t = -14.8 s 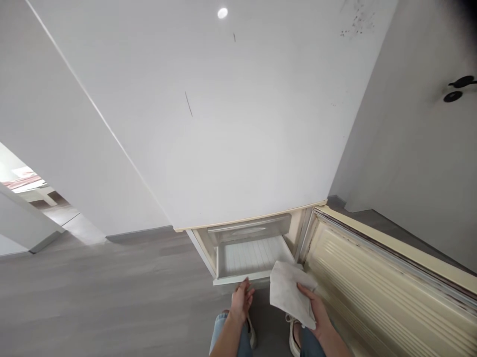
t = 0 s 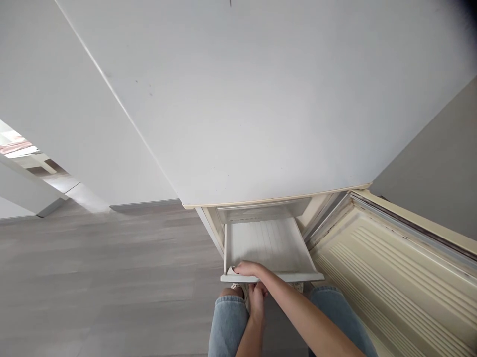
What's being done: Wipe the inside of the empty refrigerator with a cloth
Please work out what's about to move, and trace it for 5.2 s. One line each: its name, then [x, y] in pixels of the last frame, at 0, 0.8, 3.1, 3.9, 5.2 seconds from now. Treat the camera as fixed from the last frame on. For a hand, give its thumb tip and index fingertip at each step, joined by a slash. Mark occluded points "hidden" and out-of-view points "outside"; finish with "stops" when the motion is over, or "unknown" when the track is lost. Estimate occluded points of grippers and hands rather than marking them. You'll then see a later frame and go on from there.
light grey cloth: [234, 271] [301, 251] [318, 294] [310, 289] hidden
white plastic fridge drawer: [267, 252] [268, 252] [264, 236] [261, 228] [259, 228]
left hand: [265, 280]/[260, 279] [268, 283]/[264, 280] [262, 260]/[253, 254] [256, 235]/[253, 228] outside
right hand: [235, 271]/[239, 278] [309, 251]/[309, 255] [329, 292]/[328, 297] [323, 291]/[317, 286] unknown

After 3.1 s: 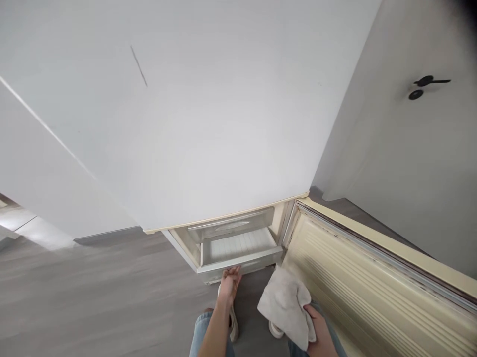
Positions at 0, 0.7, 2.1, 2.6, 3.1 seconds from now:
light grey cloth: [286, 305] [279, 302] hidden hidden [285, 276]
left hand: [238, 278]/[229, 273] [232, 252]/[229, 245] outside outside [181, 241]/[170, 240]
right hand: [295, 302]/[295, 307] [290, 301]/[285, 297] unknown

